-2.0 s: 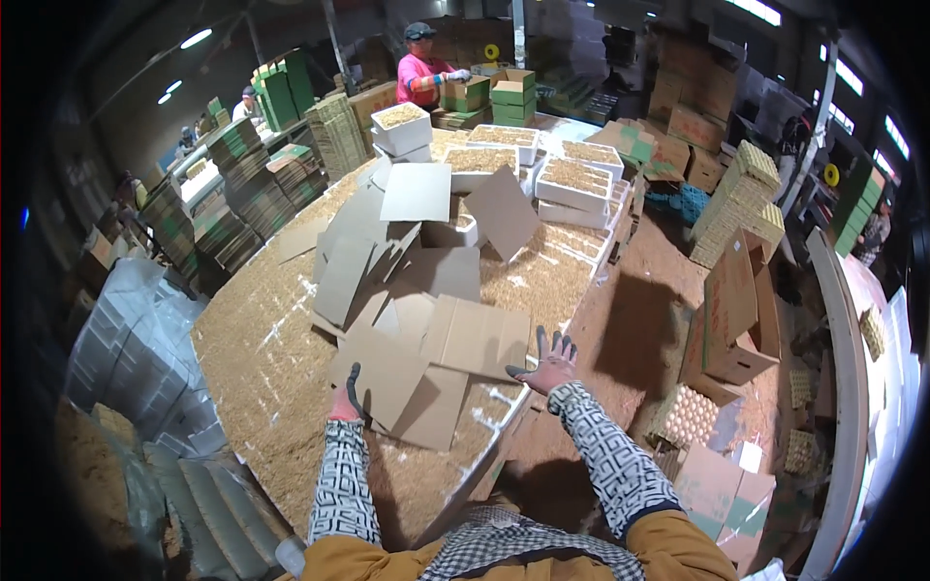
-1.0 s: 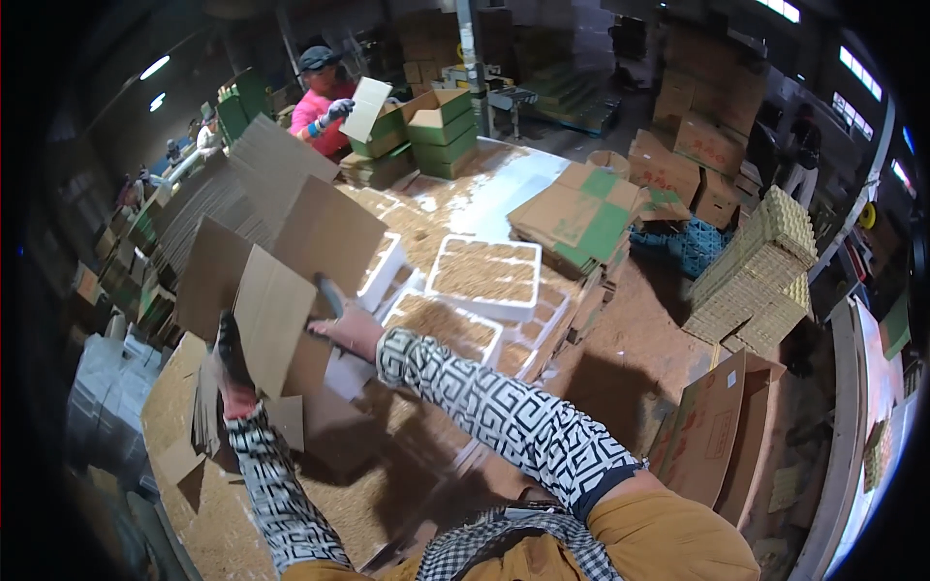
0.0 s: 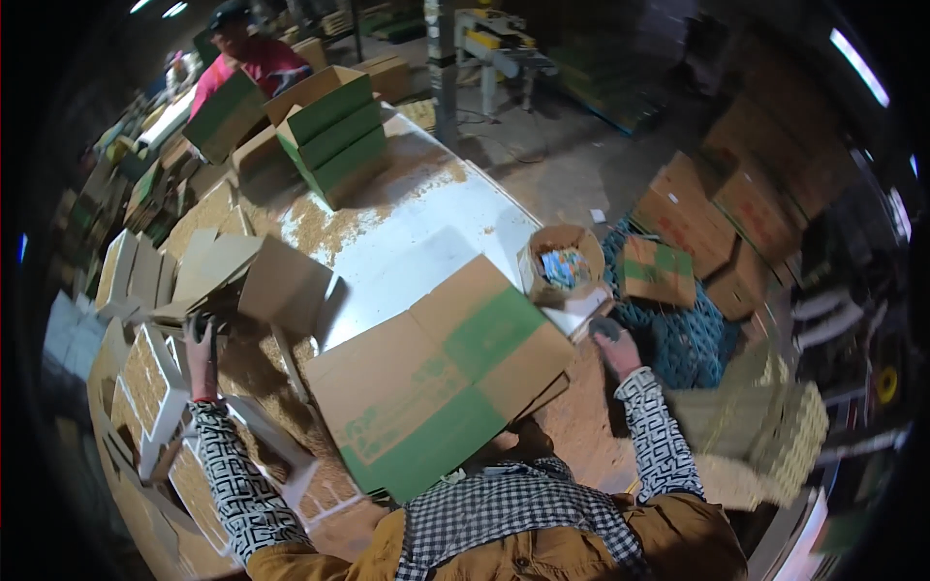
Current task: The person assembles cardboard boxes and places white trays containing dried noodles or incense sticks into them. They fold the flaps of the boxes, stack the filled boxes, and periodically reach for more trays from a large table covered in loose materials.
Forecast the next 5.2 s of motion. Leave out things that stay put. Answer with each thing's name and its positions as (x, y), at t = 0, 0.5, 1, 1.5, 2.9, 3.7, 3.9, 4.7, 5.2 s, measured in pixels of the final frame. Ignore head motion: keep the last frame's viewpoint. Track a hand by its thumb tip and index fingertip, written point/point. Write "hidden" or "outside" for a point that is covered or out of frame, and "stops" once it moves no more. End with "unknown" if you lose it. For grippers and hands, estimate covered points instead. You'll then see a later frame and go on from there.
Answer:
bunch of cardboard sheets: (247, 283) (257, 342) stops
green and brown cardboard box: (436, 375) (436, 378) (397, 420) (415, 408) (411, 394) (414, 342) (409, 336) (390, 404) (381, 386)
white foam tray with husks: (264, 447) (264, 447) (264, 447) (264, 447) (264, 447) (249, 463) (250, 463) (418, 255) (399, 245)
left hand: (209, 323)/(200, 310) (287, 395)/(288, 390) (205, 426)/(197, 404) (292, 494)/(276, 476) (359, 410)/(322, 376) (285, 491)/(291, 477) (279, 499)/(281, 484) (330, 339)/(312, 315) (322, 330)/(311, 305)
right hand: (587, 339)/(590, 327) (476, 307)/(488, 264) (496, 271)/(495, 243) (502, 237)/(484, 206) (549, 374)/(507, 362) (438, 304)/(418, 238) (434, 297)/(416, 242) (555, 244)/(535, 217) (532, 219)/(511, 196)

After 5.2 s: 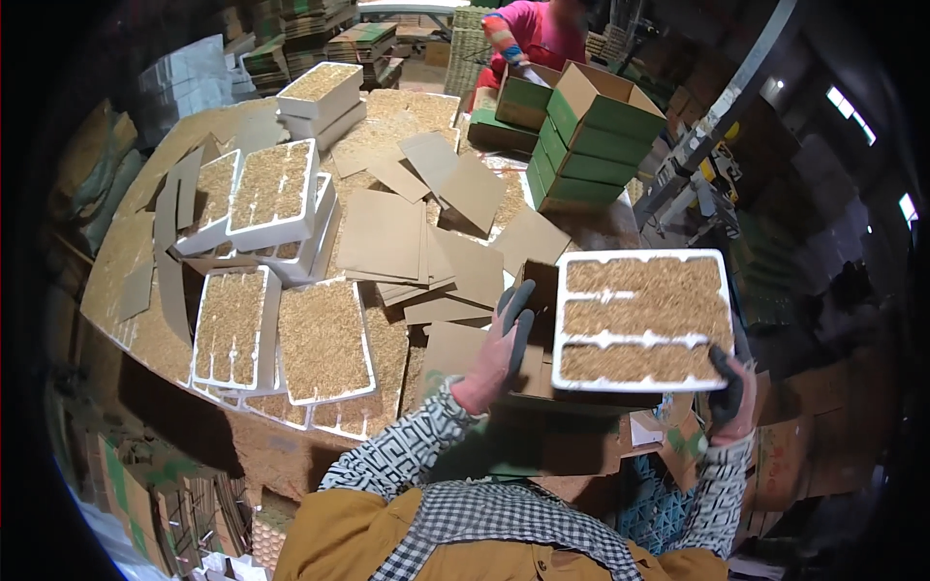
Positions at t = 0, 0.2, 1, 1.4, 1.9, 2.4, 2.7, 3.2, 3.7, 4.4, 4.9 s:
green and brown cardboard box: (559, 399) (542, 398) (655, 359) (655, 359) (595, 369) (567, 342) (632, 274) (646, 291) stops
white foam tray with husks: (642, 320) (591, 346) (588, 353) (588, 353) hidden hidden hidden hidden hidden hidden hidden
cardboard sheet: hidden hidden (439, 234) (521, 266) (563, 368) (532, 356) (619, 272) (646, 293) stops
green and brown cardboard box: (450, 363) (450, 363) (450, 363) (450, 363) (450, 363) (450, 363) (450, 363) (532, 406) (551, 396) (636, 381) (593, 417)
left hand: (532, 318)/(531, 290) (472, 302)/(483, 287) (375, 292)/(378, 266) (487, 344)/(496, 333) (490, 386)/(505, 362) (508, 349)/(491, 334) (516, 311)/(495, 293) (448, 329)/(431, 320) (386, 308)/(400, 282) (588, 416)/(577, 363) (558, 406)/(547, 369)
right hand: (720, 374)/(719, 350) (662, 394)/(664, 373) (649, 407)/(657, 404) (641, 366)/(639, 347) (602, 369)/(596, 354) (579, 374)/(595, 341) (656, 299)/(647, 296) (592, 383)/(607, 364) (676, 378)/(691, 354) (658, 276)/(652, 256) (616, 365)/(645, 313)

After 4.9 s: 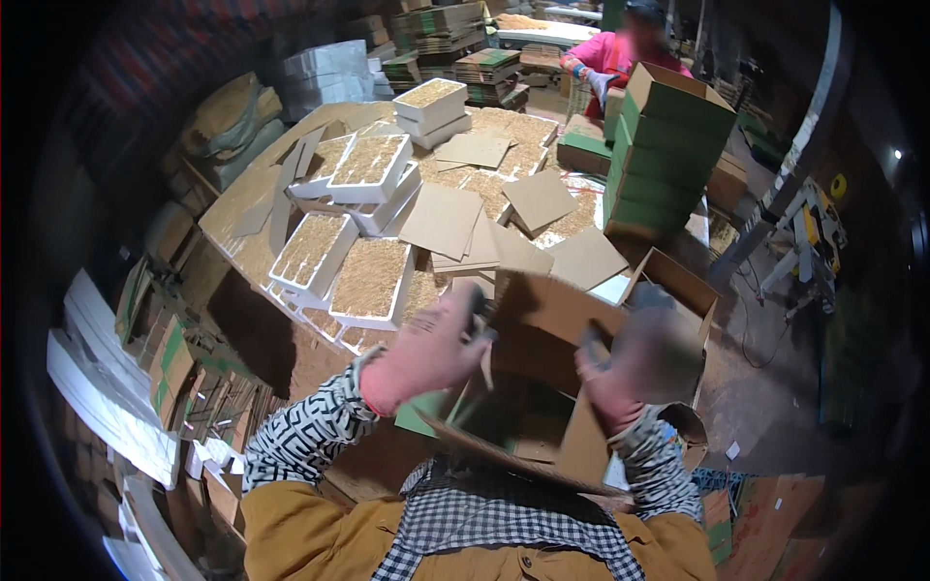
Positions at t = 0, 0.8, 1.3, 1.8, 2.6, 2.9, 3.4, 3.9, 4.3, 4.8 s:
green and brown cardboard box: (530, 385) (518, 386) (516, 381) (521, 363) (516, 361) (507, 339) stops
white foam tray with husks: (371, 280) (371, 280) (371, 280) (371, 280) (425, 250) (539, 302) (529, 348) (532, 329) stops
cardboard sheet: hidden hidden hidden hidden hidden hidden (458, 212) (430, 222) (393, 193) (517, 324)
small colorful packet: hidden hidden hidden hidden hidden hidden hidden (676, 434) (686, 447) (589, 322)
left hand: (485, 346)/(487, 309) (425, 423)/(446, 384) (431, 366)/(448, 343) (416, 321)/(402, 314) (379, 306)/(365, 280) (451, 273)/(469, 261) (432, 269)/(435, 263) (391, 235)/(381, 226) (337, 247)/(336, 230) (440, 367)/(454, 365)
right hand: (586, 353)/(628, 305) (564, 351)/(606, 318) (597, 451)/(588, 421) (593, 359)/(635, 317) (604, 338)/(603, 307) (622, 353)/(616, 334) (587, 386)/(617, 372) (668, 429)/(686, 431) (678, 446)/(690, 449) (574, 329)/(591, 306)

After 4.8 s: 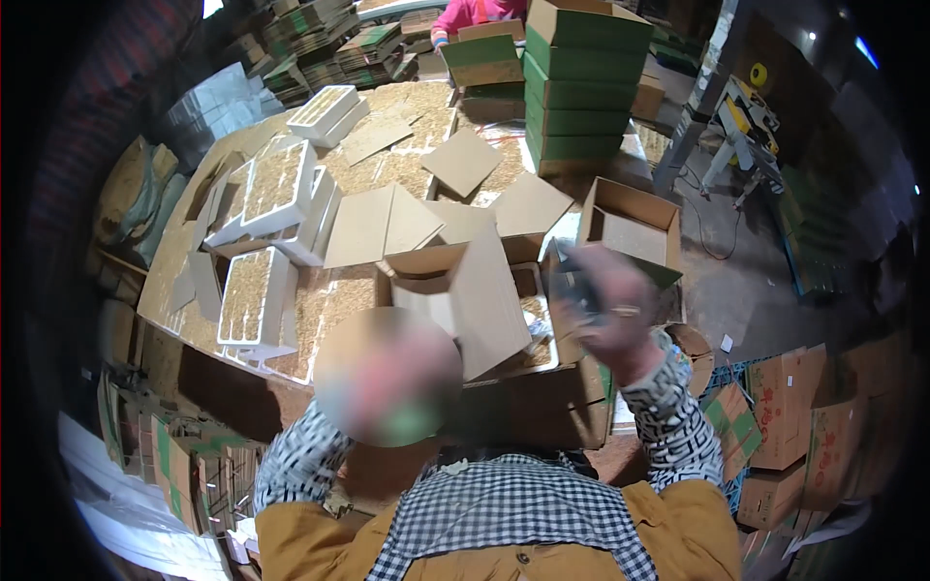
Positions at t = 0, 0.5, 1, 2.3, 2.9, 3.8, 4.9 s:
green and brown cardboard box: (487, 341) (482, 333) (598, 251) (641, 220) stops
cardboard sheet: (487, 305) (498, 341) (582, 278) (649, 222) stops
green and brown cardboard box: (559, 414) (559, 414) (559, 414) (513, 317) (518, 334) (499, 364) (514, 310)
left hand: (425, 380)/(438, 372) (410, 373)/(421, 344) (496, 263)/(496, 245) (337, 258)/(355, 247) (391, 251)/(397, 232) (405, 402)/(402, 359) (244, 333)/(250, 327)
right hand: (557, 297)/(566, 265) (560, 334)/(555, 307) (648, 295)/(643, 288) (639, 260)/(650, 253) (605, 312)/(620, 279) (601, 395)/(586, 372) (573, 282)/(586, 232)

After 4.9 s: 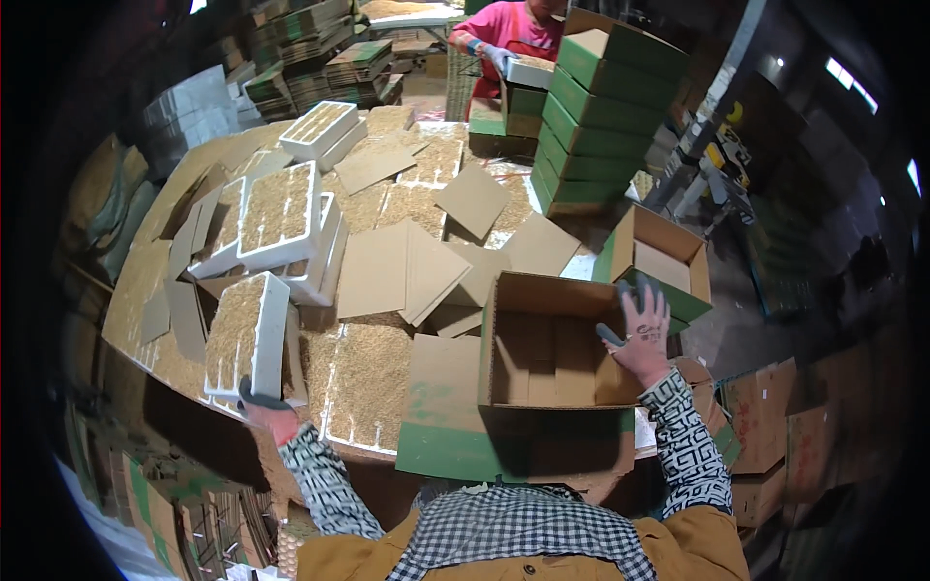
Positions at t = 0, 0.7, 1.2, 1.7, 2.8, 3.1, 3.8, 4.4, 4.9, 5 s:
green and brown cardboard box: (559, 356) (526, 385) (547, 357) (580, 377) (549, 390) stops
white foam tray with husks: (243, 337) (570, 275) (645, 308) (601, 354) (533, 392) stops
cardboard sheet: hidden hidden hidden (378, 268) (395, 278) (326, 249) (314, 293) stops
small colorful packet: hidden hidden hidden hidden hidden hidden (664, 388) (700, 374) (555, 391) (562, 395)
left hand: (244, 379)/(249, 370) (522, 336)/(493, 292) (518, 339)/(498, 307) (528, 295)/(532, 282) (351, 304)/(343, 291) (296, 327)/(283, 304) (306, 355)/(276, 351) (457, 317)/(460, 289) (315, 305)/(279, 300) (296, 318)/(256, 324)
right hand: (610, 328)/(627, 283) (623, 279)/(601, 275) (718, 329)/(718, 303) (665, 369)/(658, 359) (665, 399)/(675, 399) (681, 398)/(696, 398) (678, 368)/(685, 354) (695, 390)/(705, 379) (583, 407)/(573, 388) (593, 399)/(588, 369)

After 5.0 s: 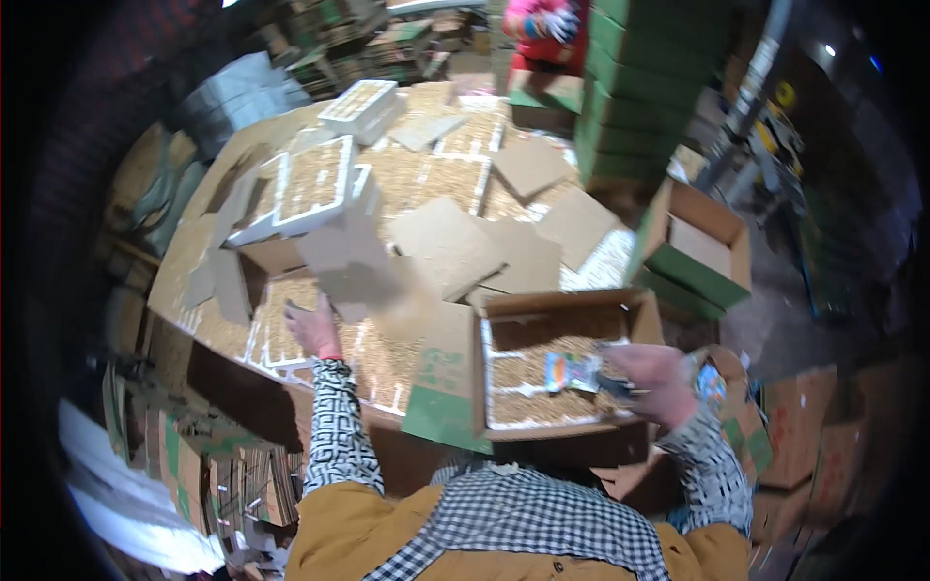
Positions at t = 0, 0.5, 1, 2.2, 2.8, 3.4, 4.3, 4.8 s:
green and brown cardboard box: (564, 366) (564, 366) (572, 371) (718, 245) (711, 233) stops
cardboard sheet: (349, 264) (369, 217) (562, 374) hidden (741, 232) (741, 232) hidden hidden
green and brown cardboard box: (448, 378) (448, 378) (448, 378) (448, 378) (553, 385) (555, 379) (557, 391) (564, 391)
left hand: (325, 288)/(288, 293) (369, 246)/(357, 229) (546, 416)/(570, 379) (653, 294)/(637, 250) (449, 329)/(427, 320) (397, 288)/(411, 261) (482, 352)/(454, 313) (288, 341)/(283, 356)
right hand: (608, 381)/(605, 348) (679, 359)/(695, 324) (607, 390)/(594, 363) (745, 280)/(743, 271) (615, 357)/(644, 353) (685, 333)/(696, 308) (638, 331)/(637, 306) (616, 352)/(639, 306)

